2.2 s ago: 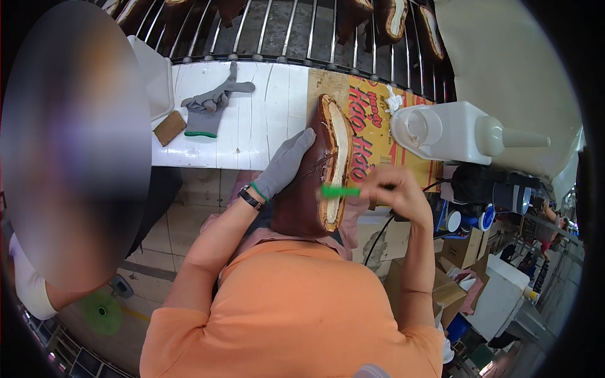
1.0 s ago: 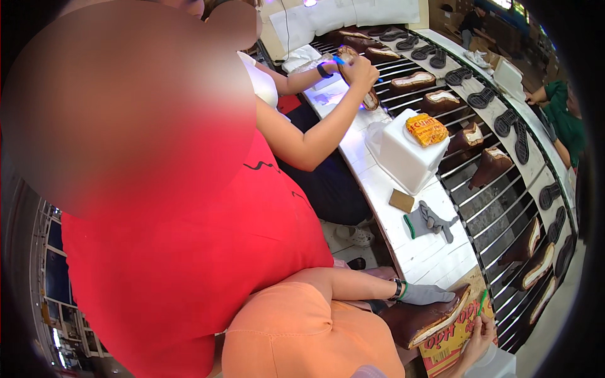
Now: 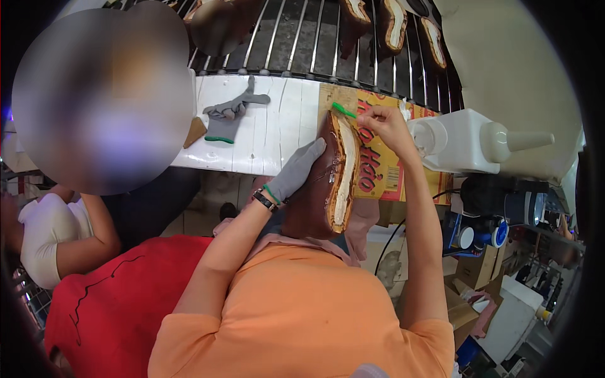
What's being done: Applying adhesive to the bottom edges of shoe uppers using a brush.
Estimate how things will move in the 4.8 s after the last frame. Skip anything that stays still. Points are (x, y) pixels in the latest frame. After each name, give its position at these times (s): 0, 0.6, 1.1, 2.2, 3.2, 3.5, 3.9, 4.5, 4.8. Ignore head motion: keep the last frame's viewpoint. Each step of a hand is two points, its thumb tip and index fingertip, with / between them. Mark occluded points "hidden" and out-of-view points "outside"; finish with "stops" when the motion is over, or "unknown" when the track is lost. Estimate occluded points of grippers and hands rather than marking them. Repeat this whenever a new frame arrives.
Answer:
green adhesive brush: (350, 113) (348, 108) (346, 115) (364, 209) (417, 151) (384, 185) (346, 156) (372, 205) (372, 209)
brown leather boot upper: (325, 180) (326, 179) (325, 182) (328, 180) (271, 161) (294, 147) (306, 164) (316, 175) (320, 193)
left hand: (321, 142)/(331, 146) (320, 142)/(330, 148) (320, 142)/(328, 147) (323, 142)/(333, 148) (268, 128)/(294, 119) (251, 105)/(277, 100) (277, 116)/(294, 117) (310, 111)/(326, 122) (331, 125)/(346, 140)
right hand: (359, 118)/(362, 121) (356, 111)/(362, 119) (357, 118)/(361, 121) (373, 210)/(374, 212) (418, 160)/(410, 155) (390, 196)/(390, 188) (360, 169)/(365, 162) (379, 210)/(384, 198) (381, 209)/(386, 197)

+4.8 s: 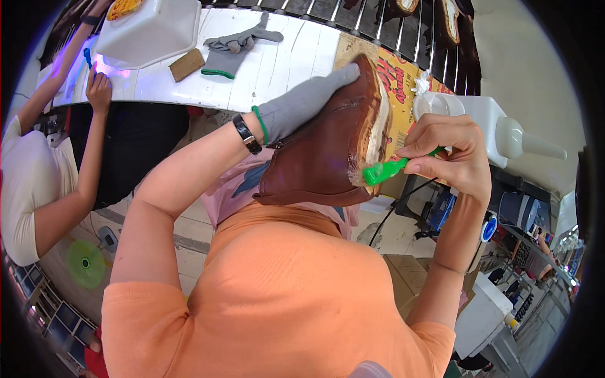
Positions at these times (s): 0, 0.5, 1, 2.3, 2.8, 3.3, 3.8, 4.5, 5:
green adhesive brush: (394, 166) (400, 146) (391, 125) (421, 118) (410, 171) (403, 131) (413, 105) (426, 31) (420, 142)
brown leather boot upper: (329, 142) (336, 169) (340, 174) (348, 146) (350, 104) (356, 94) (356, 95) (357, 102) (306, 84)
left hand: (356, 69)/(366, 90) (383, 127)/(394, 144) (386, 173)/(392, 184) (386, 121)/(394, 108) (353, 34)/(367, 54) (351, 37)/(349, 45) (351, 46)/(355, 49) (358, 77)/(348, 57) (286, 86)/(278, 56)
right hand: (406, 168)/(412, 156) (407, 150)/(413, 137) (405, 137)/(410, 130) (431, 133)/(443, 125) (418, 179)/(428, 164) (411, 144)/(419, 139) (422, 114)/(429, 108) (435, 43)/(437, 46) (419, 147)/(407, 147)

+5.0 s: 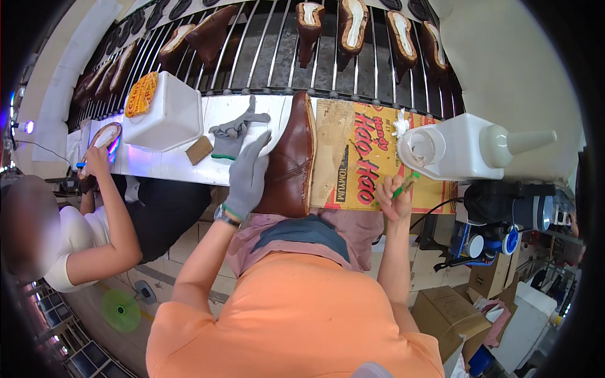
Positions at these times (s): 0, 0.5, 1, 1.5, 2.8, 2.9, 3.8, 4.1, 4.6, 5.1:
green adhesive brush: (406, 184) (404, 187) (400, 185) (402, 188) (397, 175) (402, 175) (426, 157) (423, 157) (430, 154) (332, 214)
brown leather boot upper: (290, 161) (275, 136) (241, 31) stops
brown leather boot upper: (352, 29) (352, 29) (352, 29) (352, 29) (237, 33) (234, 102) (264, 156) (271, 162) (302, 176) (323, 180)
left hand: (276, 164)/(267, 139) (269, 181)/(253, 157) (241, 51)/(226, 46) (293, 2)/outside (254, 79)/(220, 42) (283, 101)/(257, 80) (289, 177)/(266, 154) (297, 186)/(272, 159) (318, 200)/(294, 164) (338, 200)/(309, 175)
right hand: (405, 189)/(395, 192) (406, 184)/(398, 189) (404, 182)/(395, 185) (403, 190)/(393, 193) (399, 182)/(391, 178) (400, 182)/(396, 176) (430, 167)/(435, 171) (435, 167)/(438, 173) (431, 170)/(429, 167) (342, 216)/(345, 207)

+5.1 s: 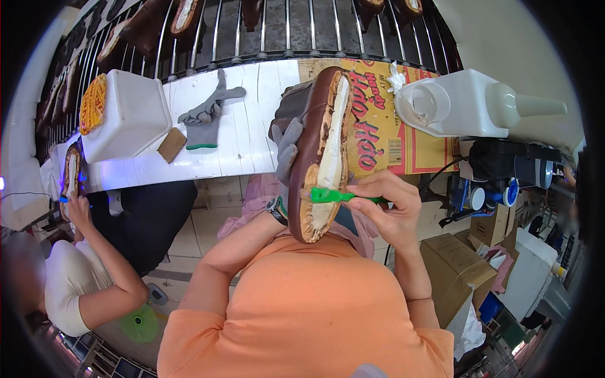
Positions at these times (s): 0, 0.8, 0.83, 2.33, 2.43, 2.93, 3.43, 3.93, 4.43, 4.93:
green adhesive brush: (339, 197) (363, 79) (363, 80) (352, 133) (348, 159) (338, 201) (360, 176) (360, 148) (387, 50) (443, 106)
brown leather boot upper: (317, 151) (321, 151) (321, 152) (314, 154) (315, 153) (317, 144) (315, 179) (331, 143) (328, 113) (290, 95)
left hand: (339, 173)/(304, 152) (351, 174)/(309, 155) (351, 174)/(309, 156) (344, 177)/(295, 140) (342, 175)/(295, 133) (312, 159)/(322, 135) (339, 202)/(313, 133) (323, 195)/(345, 128) (296, 150)/(347, 106) (269, 106)/(278, 82)
right hand: (351, 197)/(354, 186) (374, 90)/(379, 97) (375, 88)/(380, 95) (361, 158)/(369, 154) (357, 167)/(367, 163) (353, 198)/(357, 196) (372, 183)/(381, 182) (375, 163)/(384, 148) (396, 71)/(406, 65) (445, 127)/(448, 118)

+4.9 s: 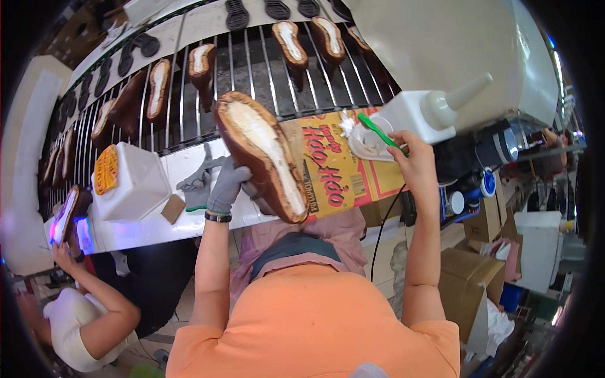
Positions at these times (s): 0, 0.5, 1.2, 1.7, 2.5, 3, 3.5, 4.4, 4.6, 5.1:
green adhesive brush: (381, 133) (377, 145) (376, 149) (313, 182) (298, 150) (319, 204) (321, 216) (329, 225) (324, 230) (311, 215)
brown leather boot upper: (262, 158) (240, 209) (272, 203) (292, 202) (295, 207) (295, 207) (295, 207) (294, 214) (301, 229) (302, 245)
left hand: (247, 169)/(251, 148) (222, 211)/(249, 195) (236, 185)/(274, 175) (263, 180)/(283, 179) (271, 180)/(289, 179) (270, 179)/(290, 180) (269, 179)/(290, 181) (277, 166)/(298, 171) (292, 174)/(314, 178) (339, 235)/(338, 207)
right hand: (387, 149)/(388, 141) (386, 156)/(389, 155) (384, 161)/(381, 159) (323, 184)/(322, 179) (310, 150)/(314, 150) (331, 202)/(332, 196) (334, 210)/(333, 205) (345, 222)/(345, 211) (337, 226)/(333, 215) (324, 210)/(316, 201)

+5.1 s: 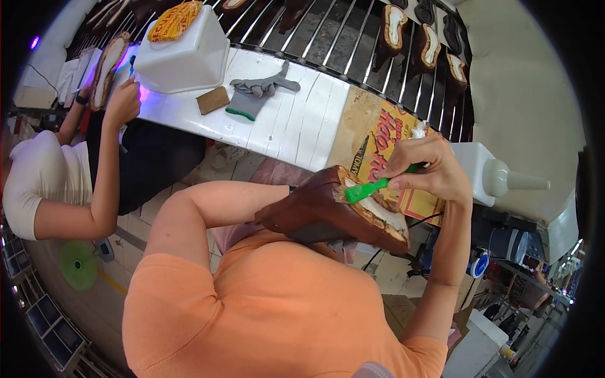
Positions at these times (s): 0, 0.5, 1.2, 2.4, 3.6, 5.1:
green adhesive brush: (373, 186) (382, 194) (387, 191) (380, 152) (404, 189) (374, 149)
brown leather boot upper: (336, 210) (333, 201) (329, 180) (335, 145) (348, 204) (333, 121)
left hand: (378, 221)/(391, 196) (378, 219)/(387, 192) (360, 140)/(371, 145) (337, 97)/(341, 106) (365, 221)/(378, 205) (323, 72)/(331, 81)
right hand: (389, 190)/(387, 177) (397, 199)/(395, 187) (402, 201)/(405, 186) (395, 168)/(398, 162) (420, 200)/(419, 186) (391, 163)/(392, 157)

